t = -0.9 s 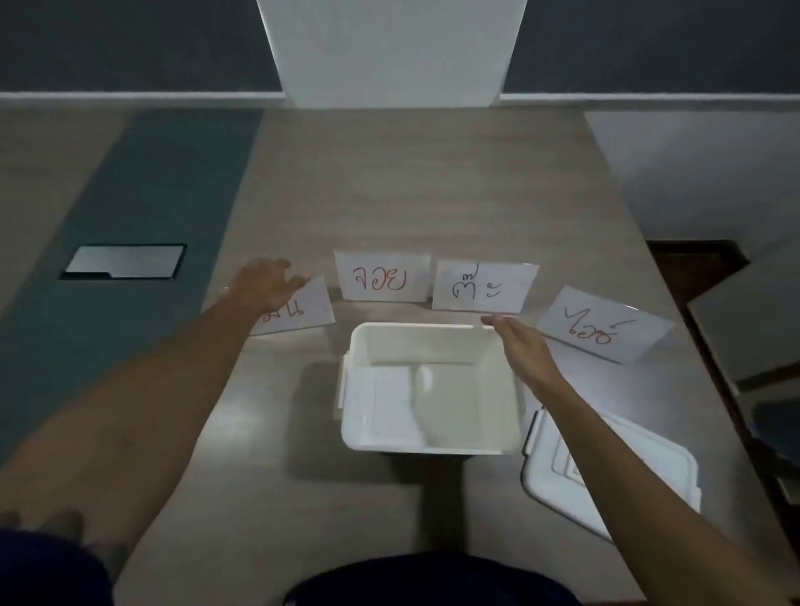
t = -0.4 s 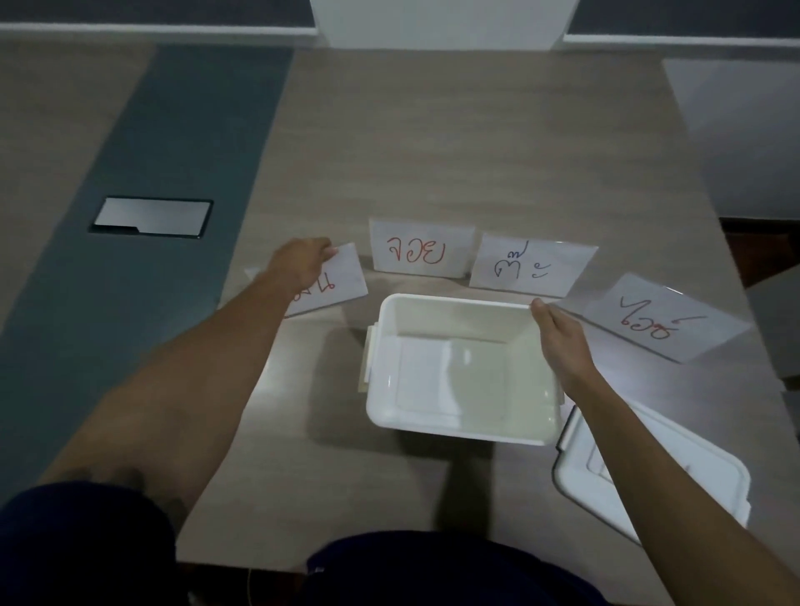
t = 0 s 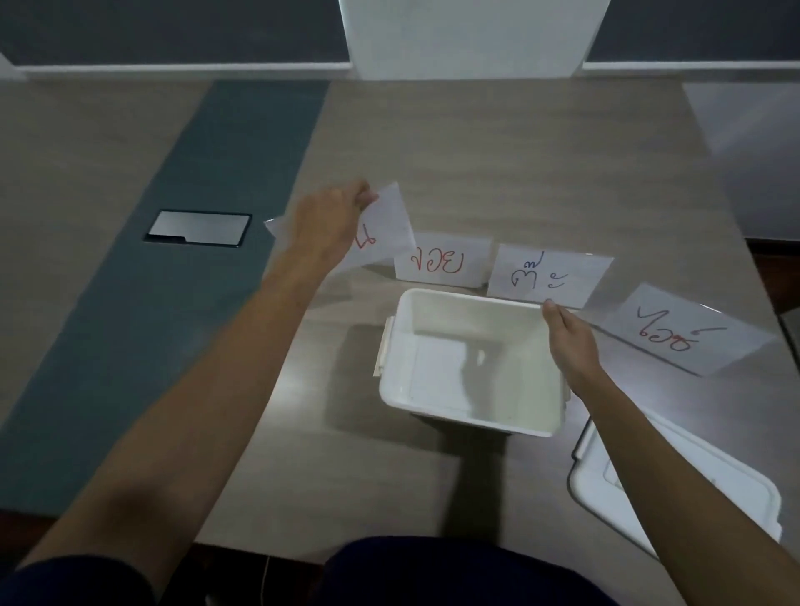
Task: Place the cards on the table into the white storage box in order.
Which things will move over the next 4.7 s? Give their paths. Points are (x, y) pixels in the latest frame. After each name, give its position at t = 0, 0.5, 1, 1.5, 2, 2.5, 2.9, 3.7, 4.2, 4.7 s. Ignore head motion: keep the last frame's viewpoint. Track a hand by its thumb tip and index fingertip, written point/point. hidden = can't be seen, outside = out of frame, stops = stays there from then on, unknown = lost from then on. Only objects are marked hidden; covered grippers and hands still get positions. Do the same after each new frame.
white name card with red Thai writing ending in น: (342, 231) (468, 344) (458, 418) (477, 414) (477, 414) (477, 414) hidden hidden hidden hidden
white name card with red Thai writing จอย: (442, 261) (442, 261) (442, 261) (442, 261) (436, 255) (490, 257) (477, 386) (474, 409) stops
white name card with dark Thai writing ต๊ะ: (548, 276) (548, 276) (548, 276) (548, 276) (548, 276) (548, 276) (548, 276) (548, 276) (527, 250) (484, 362)
left hand: (369, 190)/(357, 202) (520, 316)/(497, 322) (511, 409)/(479, 418) (481, 255)/(476, 260) (438, 239)/(439, 235) (486, 240)/(485, 237) (499, 368)/(484, 370) (416, 321)/(409, 295) (409, 328)/(409, 300) (407, 327)/(409, 300)
right hand: (547, 303)/(544, 304) (549, 300)/(536, 307) (549, 302)/(533, 314) (561, 299)/(553, 326) (561, 298)/(546, 312) (564, 297)/(554, 323) (564, 297)/(549, 316) (554, 263)/(566, 242) (549, 238)/(545, 236) (499, 345)/(495, 341)

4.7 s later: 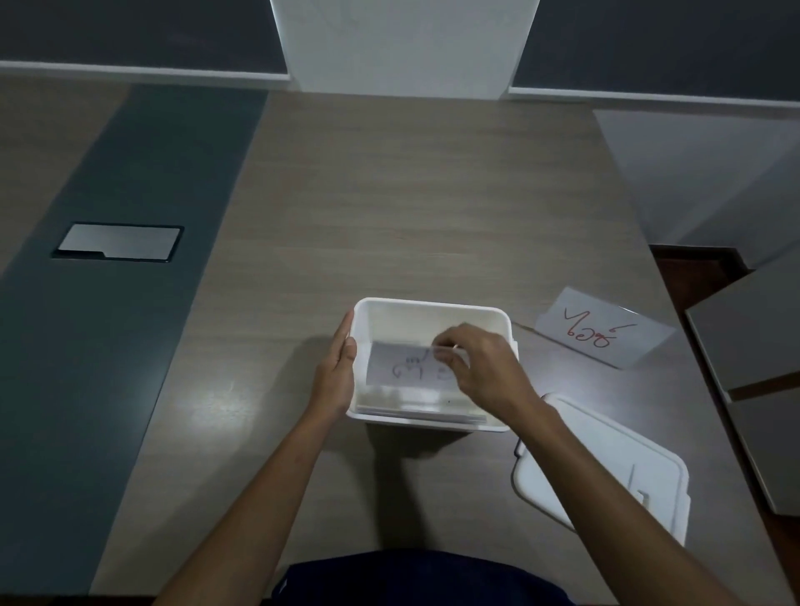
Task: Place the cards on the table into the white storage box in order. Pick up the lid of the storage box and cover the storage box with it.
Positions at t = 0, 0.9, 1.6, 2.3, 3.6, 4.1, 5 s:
white name card with dark Thai writing ต๊ะ: (426, 369) (429, 397) (429, 397) hidden hidden hidden hidden
white name card with red Thai writing ไอซ์: (601, 327) (601, 327) (497, 264) (427, 392) hidden hidden hidden
white plastic storage box lid: (602, 472) (602, 472) (602, 472) (602, 472) (608, 483) (689, 454) (445, 354)
left hand: (351, 339)/(352, 312) (361, 330)/(363, 305) (366, 327)/(367, 303) (364, 326)/(366, 301) (566, 450)/(527, 427) (652, 420)/(619, 381) (392, 345)/(356, 333)
right hand: (439, 351)/(435, 348) (562, 303)/(580, 276) (525, 260)/(523, 243) (415, 375)/(423, 394) (672, 512)/(685, 522) (748, 488)/(753, 504) (503, 346)/(536, 346)

